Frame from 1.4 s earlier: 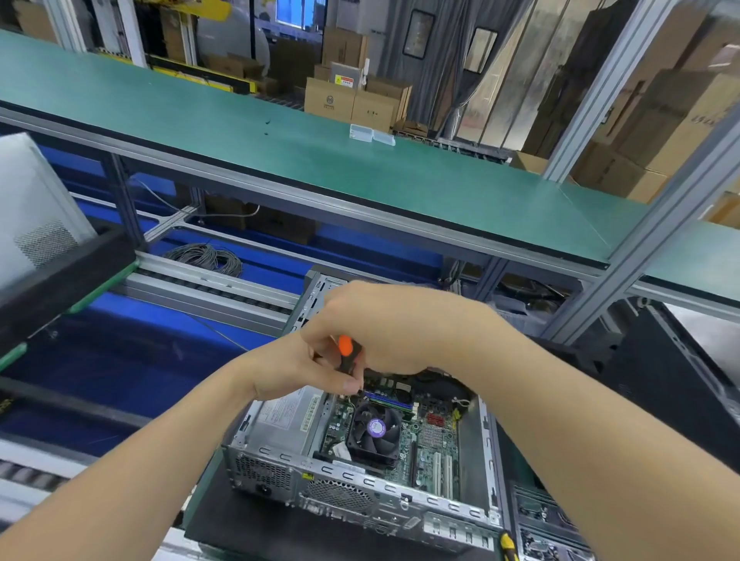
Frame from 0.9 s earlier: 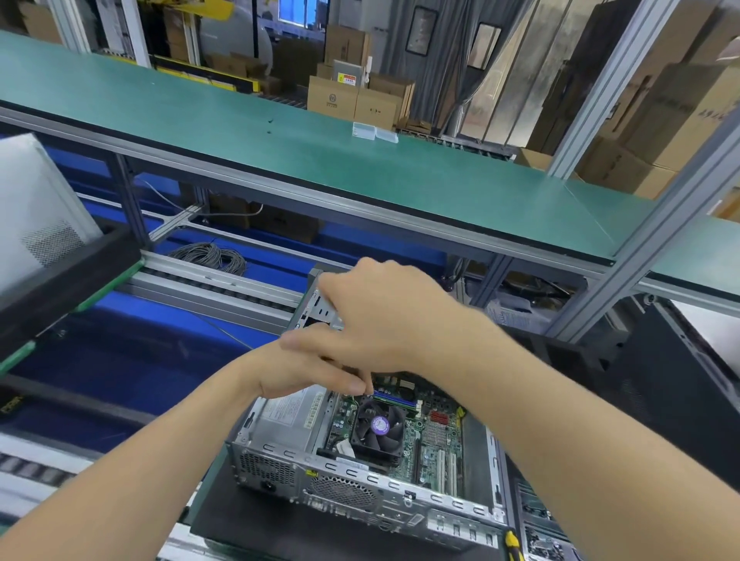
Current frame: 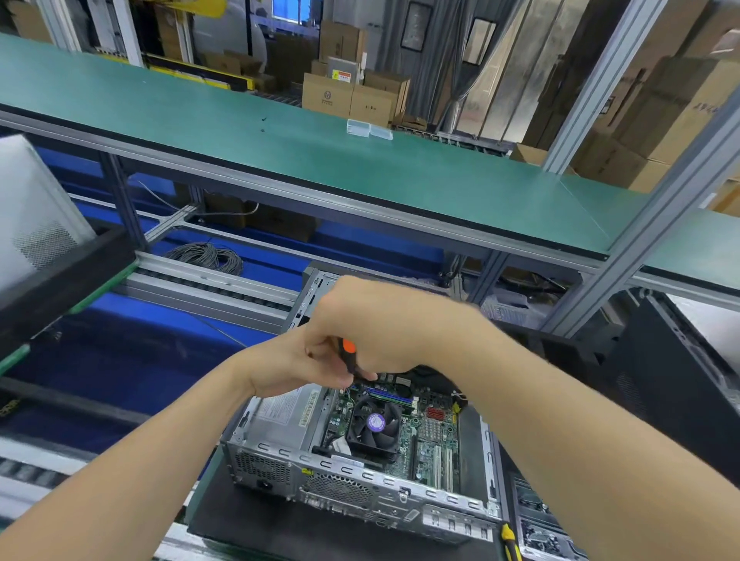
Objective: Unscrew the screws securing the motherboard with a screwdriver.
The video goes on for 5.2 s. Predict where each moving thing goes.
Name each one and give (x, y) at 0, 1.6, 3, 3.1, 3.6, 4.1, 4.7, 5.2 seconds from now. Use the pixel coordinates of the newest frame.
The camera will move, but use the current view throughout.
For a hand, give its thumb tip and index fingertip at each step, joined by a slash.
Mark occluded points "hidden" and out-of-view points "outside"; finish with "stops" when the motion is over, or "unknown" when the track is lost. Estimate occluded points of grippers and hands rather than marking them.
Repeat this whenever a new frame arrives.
orange and black screwdriver: (349, 353) hidden (332, 352) (337, 336) (329, 320) (342, 301) (386, 259) (518, 223)
left hand: (349, 381)/(365, 369) (355, 376)/(363, 367) (347, 377)/(361, 370) (346, 383)/(354, 374) (318, 389)/(320, 383) (316, 345)/(326, 347) (327, 346)/(345, 350) (405, 420)/(389, 400)
right hand: (361, 349)/(343, 366) (276, 320)/(348, 315) (312, 334)/(335, 331) (326, 354)/(323, 351) (313, 357)/(321, 356) (330, 336)/(332, 351) (368, 290)/(366, 307) (483, 254)/(475, 274)

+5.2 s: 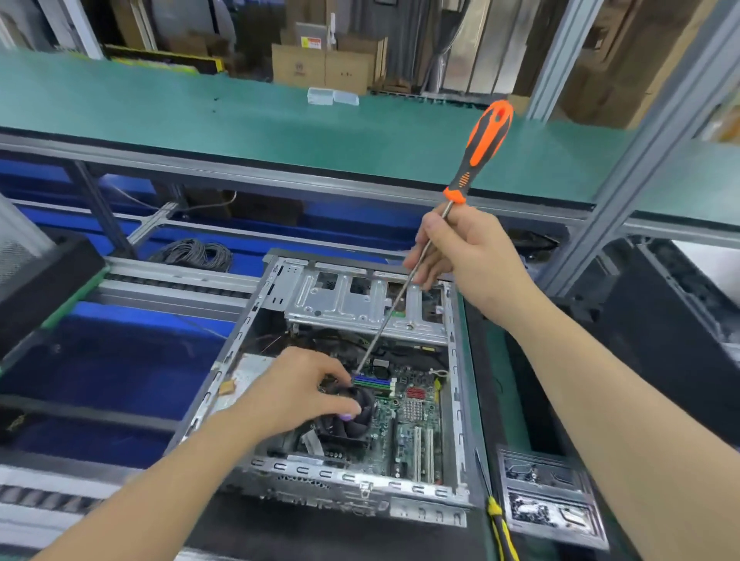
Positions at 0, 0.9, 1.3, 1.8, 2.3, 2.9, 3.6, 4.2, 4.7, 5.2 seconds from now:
orange and black screwdriver: (462, 179) (460, 273) (468, 290) (456, 293) (453, 293) (438, 294) (436, 308) (429, 306) (438, 302) (424, 351)
left hand: (364, 410)/(350, 389) (357, 343)/(367, 364) (412, 356)/(421, 351) (418, 357)/(419, 353) (414, 357)/(415, 355) (415, 358)/(421, 361) (418, 358)/(424, 366) (410, 360)/(416, 363) (434, 313)/(425, 331) (447, 315)/(458, 307)
right hand: (428, 220)/(421, 244) (439, 302)/(434, 317) (438, 318)/(431, 333) (430, 323)/(425, 331) (427, 325)/(422, 332) (414, 321)/(419, 333) (429, 277)/(455, 281) (446, 289)/(426, 299) (437, 317)/(428, 303) (438, 259)/(451, 267)

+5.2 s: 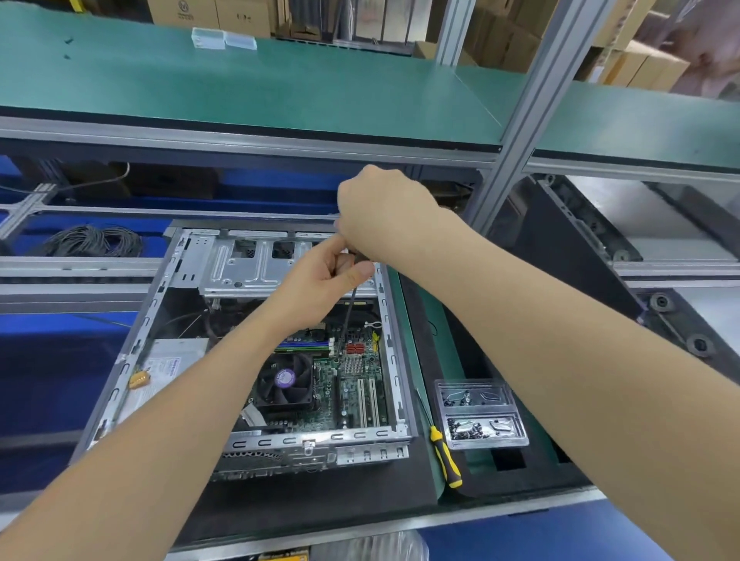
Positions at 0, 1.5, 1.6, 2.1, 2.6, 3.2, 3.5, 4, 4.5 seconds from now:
orange and black screwdriver: (350, 303) (340, 244) (338, 243) (354, 262) (343, 241) (350, 258) (344, 244) (343, 302) (357, 247)
left hand: (369, 264)/(379, 255) (364, 263)/(360, 281) (360, 259)/(362, 274) (373, 264)/(378, 267) (365, 262)/(348, 278) (371, 262)/(377, 256) (366, 270)/(336, 290) (369, 266)/(368, 269) (365, 270)/(348, 285)
right hand: (353, 208)/(366, 214) (359, 240)/(344, 257) (353, 238)/(339, 254) (323, 225)/(358, 222) (362, 239)/(349, 253) (323, 222)/(358, 216) (363, 248)/(351, 259) (309, 215)/(360, 210) (372, 243)/(357, 258)

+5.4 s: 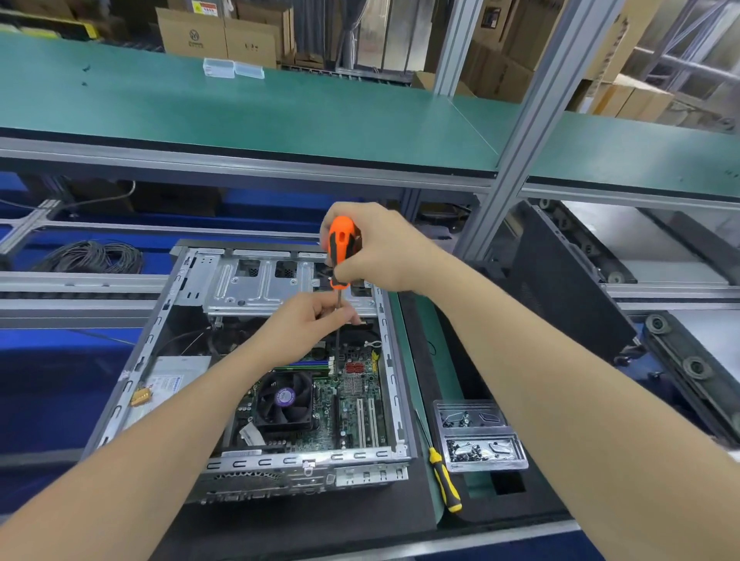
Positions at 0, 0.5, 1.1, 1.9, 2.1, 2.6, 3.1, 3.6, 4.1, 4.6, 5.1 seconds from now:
orange and black screwdriver: (340, 257) (350, 254) (382, 222) (376, 248) (374, 257) (381, 264) (381, 263) (382, 269) (389, 287) (377, 264) (387, 270)
left hand: (351, 304)/(356, 320) (320, 352)/(331, 348) (338, 373)/(334, 357) (318, 345)/(327, 353) (357, 335)/(366, 339) (371, 323)/(374, 329) (369, 323)/(372, 328) (372, 319)/(379, 317) (381, 320)/(385, 328) (384, 302)/(397, 293) (386, 288)/(385, 305)
right hand: (340, 275)/(330, 250) (338, 278)/(342, 290) (366, 246)/(367, 266) (365, 275)/(375, 285) (363, 281)/(374, 290) (369, 286)/(378, 293) (370, 285)/(377, 293) (372, 298)/(376, 304) (368, 218)/(402, 223) (373, 272)/(375, 273) (382, 292)/(378, 284)

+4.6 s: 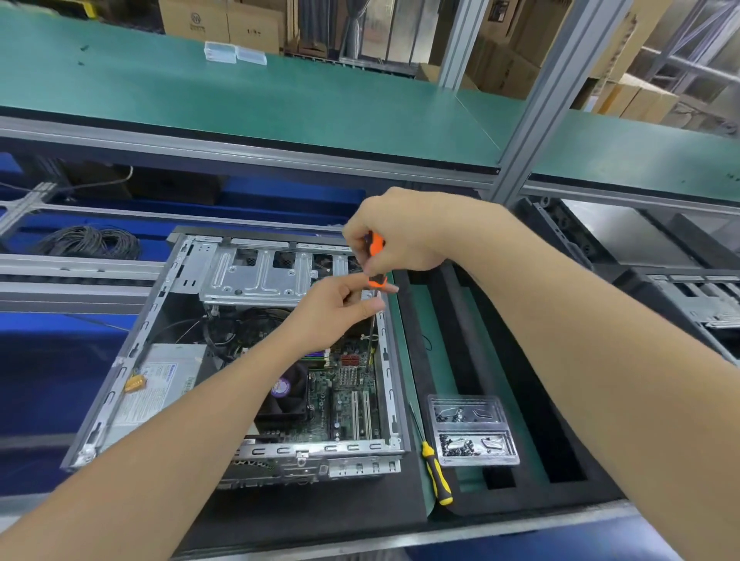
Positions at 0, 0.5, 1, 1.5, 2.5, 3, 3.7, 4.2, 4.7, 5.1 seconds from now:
orange and black screwdriver: (376, 257) (387, 264) (386, 283) (366, 266) (367, 262) (371, 275) (380, 274) (370, 276) (369, 273) (370, 286)
left hand: (382, 295)/(396, 287) (385, 281)/(383, 298) (385, 277)/(403, 268) (385, 280)/(390, 287) (378, 282)/(374, 291) (383, 279)/(398, 274) (382, 285)/(375, 299) (385, 287)/(389, 287) (381, 285)/(376, 296) (384, 282)/(385, 275)
right hand: (372, 265)/(374, 266) (381, 285)/(376, 277) (380, 237)/(389, 238) (387, 260)/(360, 275) (384, 258)/(368, 273) (355, 237)/(378, 232) (381, 270)/(367, 273) (357, 259)/(361, 255) (375, 268)/(358, 271) (366, 242)/(371, 237)

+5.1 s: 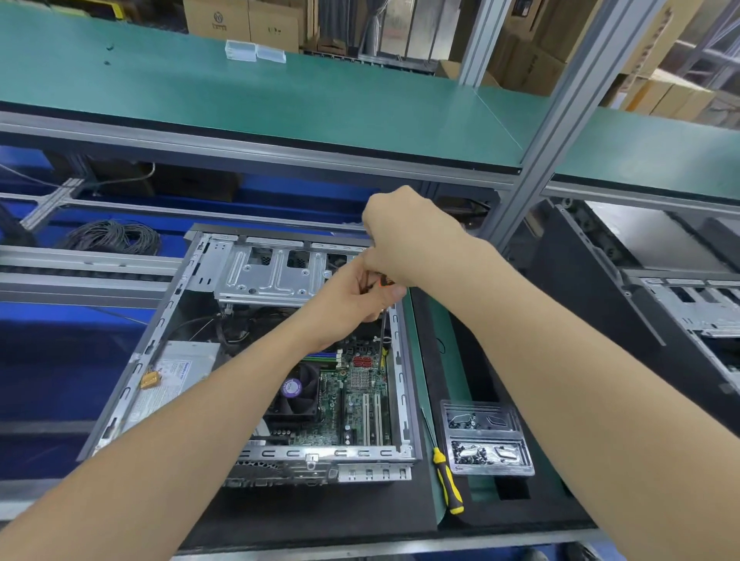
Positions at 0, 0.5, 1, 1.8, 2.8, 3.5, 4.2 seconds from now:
orange and black screwdriver: (384, 289) (392, 274) (364, 248) (380, 220) (388, 220) (355, 265) (351, 278)
left hand: (398, 285)/(400, 278) (397, 286)/(410, 287) (389, 281)/(382, 274) (360, 365)/(364, 348) (323, 342)/(324, 344) (350, 346)/(350, 357) (349, 364)/(325, 374)
right hand: (381, 244)/(387, 240) (401, 274)/(378, 271) (357, 261)/(360, 237) (360, 232)/(377, 258) (368, 233)/(377, 264) (339, 275)/(344, 290) (336, 291)/(341, 307)

